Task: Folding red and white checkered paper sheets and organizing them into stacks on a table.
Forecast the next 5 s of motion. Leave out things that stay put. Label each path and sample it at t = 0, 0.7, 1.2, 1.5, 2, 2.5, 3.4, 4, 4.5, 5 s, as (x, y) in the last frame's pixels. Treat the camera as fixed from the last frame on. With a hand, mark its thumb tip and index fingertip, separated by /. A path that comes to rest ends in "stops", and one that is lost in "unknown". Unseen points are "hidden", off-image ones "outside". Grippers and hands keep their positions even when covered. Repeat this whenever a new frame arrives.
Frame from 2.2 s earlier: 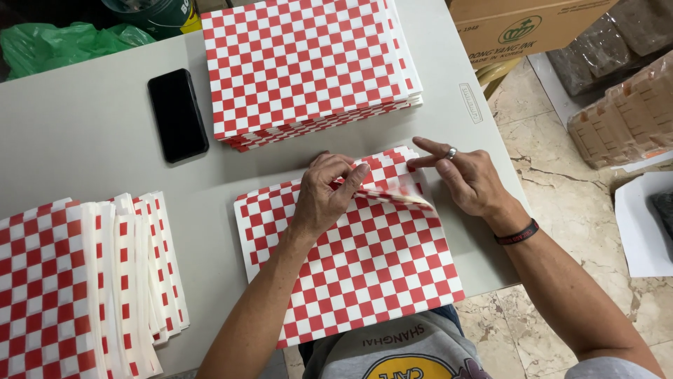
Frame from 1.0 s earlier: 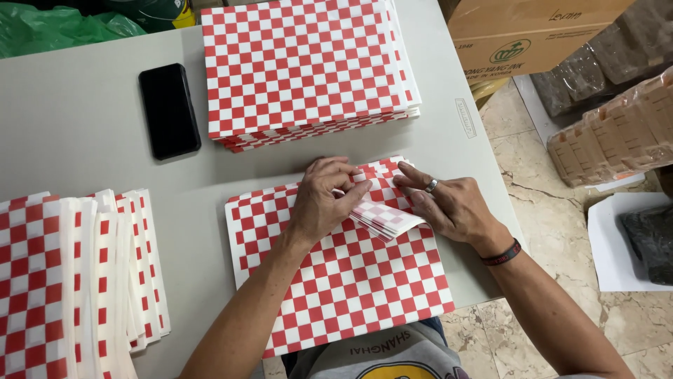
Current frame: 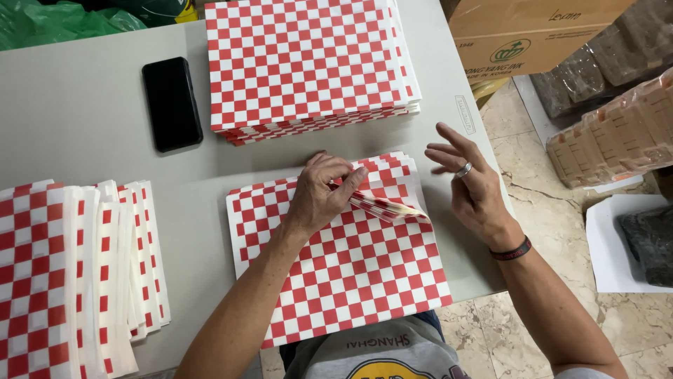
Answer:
left hand: (365, 172)/(352, 190) (367, 177)/(355, 198) (371, 182)/(355, 193) (370, 182)/(356, 190) (367, 174)/(355, 198) (371, 188)/(356, 173) (372, 185)/(358, 184) (370, 186)/(353, 192) (372, 179)/(351, 195) (373, 184)/(359, 178)
right hand: (464, 173)/(428, 153) (426, 165)/(424, 148) (398, 171)/(422, 126) (422, 149)/(428, 124) (403, 174)/(424, 127) (414, 155)/(422, 127) (411, 157)/(421, 128) (411, 155)/(421, 129) (399, 172)/(421, 130) (413, 155)/(421, 129)

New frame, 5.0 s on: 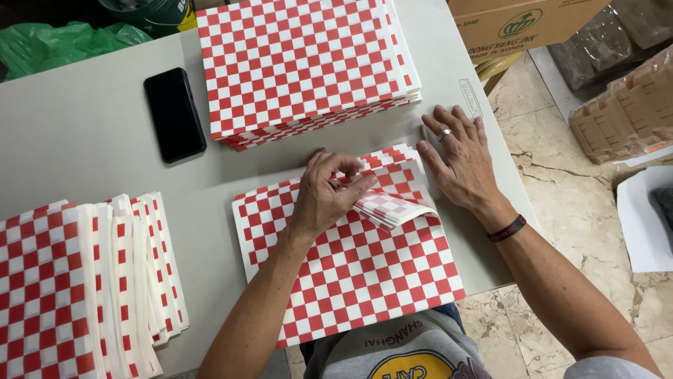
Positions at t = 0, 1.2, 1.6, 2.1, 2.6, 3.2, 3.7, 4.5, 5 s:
left hand: (375, 180)/(361, 174) (373, 178)/(355, 191) (373, 180)/(353, 190) (373, 184)/(363, 170) (369, 174)/(355, 194) (371, 180)/(357, 188) (368, 172)/(358, 182) (375, 188)/(357, 191) (360, 173)/(357, 185)
right hand: (415, 147)/(423, 118) (404, 164)/(423, 120) (416, 145)/(424, 118) (413, 145)/(422, 117) (405, 159)/(420, 118) (399, 164)/(421, 119) (423, 138)/(425, 113) (401, 167)/(421, 121) (429, 140)/(423, 116)

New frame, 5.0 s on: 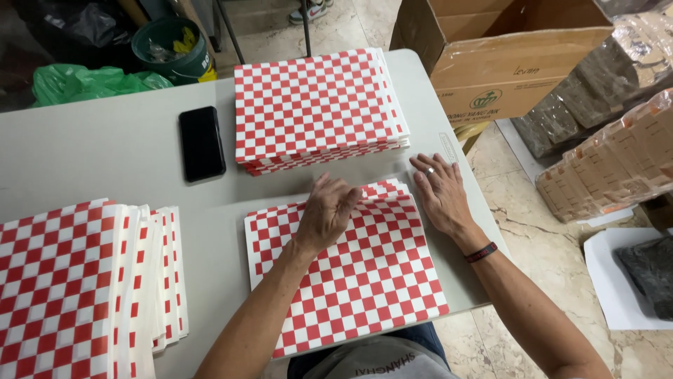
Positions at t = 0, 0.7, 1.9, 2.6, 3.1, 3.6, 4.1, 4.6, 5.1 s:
sheaf of red and white checkered paper: (346, 267) (341, 260) (348, 269) (339, 261) (344, 263) (342, 252) (341, 260) (347, 264) (343, 264)
left hand: (360, 194)/(356, 208) (354, 214)/(360, 204) (356, 212)/(361, 203) (355, 205)/(361, 194) (355, 216)/(358, 214) (355, 213)/(360, 211) (359, 210)/(366, 190) (353, 217)/(355, 216) (352, 197)/(367, 216)
right hand: (415, 173)/(410, 157) (427, 177)/(428, 162) (431, 301)/(507, 315) (363, 262)/(343, 247) (434, 185)/(412, 169) (504, 227)/(474, 240) (424, 163)/(416, 160) (662, 276)/(665, 277) (412, 191)/(411, 167)

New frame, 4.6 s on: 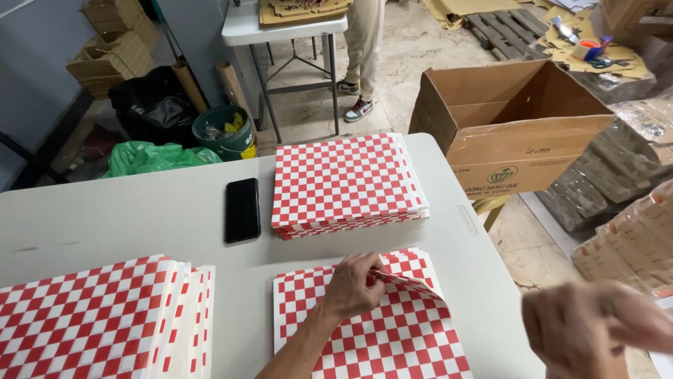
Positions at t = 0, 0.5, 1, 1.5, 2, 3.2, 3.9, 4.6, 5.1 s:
left hand: (377, 282)/(379, 281) (376, 262)/(390, 281) (391, 279)/(386, 289) (388, 270)/(381, 283) (388, 272)/(381, 280) (393, 269)/(378, 283) (393, 275)/(379, 279) (391, 278)/(378, 280) (395, 272)/(378, 281)
right hand: outside/(668, 347) (434, 259)/(433, 236) (421, 258)/(431, 230) (414, 267)/(430, 231) (434, 246)/(431, 230) (419, 261)/(428, 233) (417, 257)/(431, 231) (433, 243)/(431, 230) (416, 262)/(429, 233)

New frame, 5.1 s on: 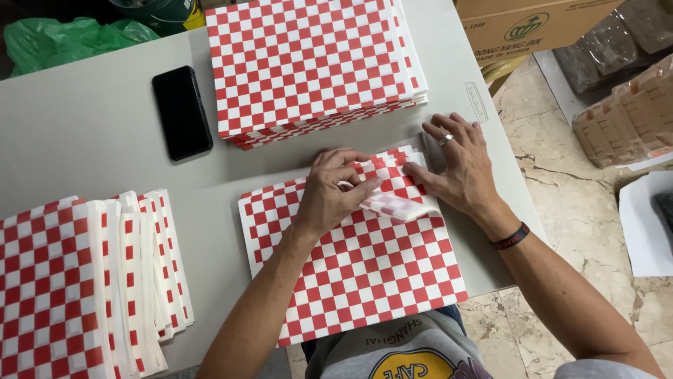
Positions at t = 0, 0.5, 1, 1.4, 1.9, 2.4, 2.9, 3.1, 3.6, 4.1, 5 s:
left hand: (380, 183)/(360, 194) (380, 190)/(365, 165) (379, 183)/(361, 192) (377, 178)/(363, 178) (379, 183)/(361, 190) (375, 174)/(360, 197) (377, 187)/(362, 189) (377, 184)/(367, 179) (376, 187)/(369, 186) (378, 192)/(367, 190) (378, 192)/(368, 170)
right hand: (407, 166)/(425, 125) (423, 147)/(426, 125) (403, 168)/(423, 125) (418, 152)/(425, 125) (403, 172)/(422, 126) (414, 162)/(424, 128) (419, 150)/(425, 127) (418, 159)/(424, 127) (418, 162)/(425, 126) (414, 162)/(425, 127) (427, 145)/(425, 126)

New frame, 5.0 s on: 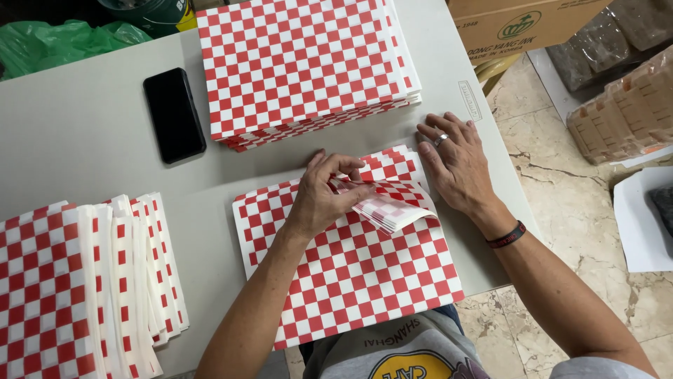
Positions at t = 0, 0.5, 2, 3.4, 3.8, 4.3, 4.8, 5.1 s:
left hand: (373, 193)/(363, 171) (367, 189)/(364, 183) (370, 191)/(364, 184) (370, 189)/(360, 180) (367, 188)/(366, 183) (364, 179)/(355, 197) (370, 189)/(361, 177) (367, 177)/(356, 192)
right hand: (421, 145)/(419, 126) (420, 145)/(419, 126) (425, 144)/(419, 125) (425, 143)/(419, 124) (427, 142)/(420, 125) (433, 179)/(409, 155) (444, 181)/(415, 149) (444, 174)/(419, 145)

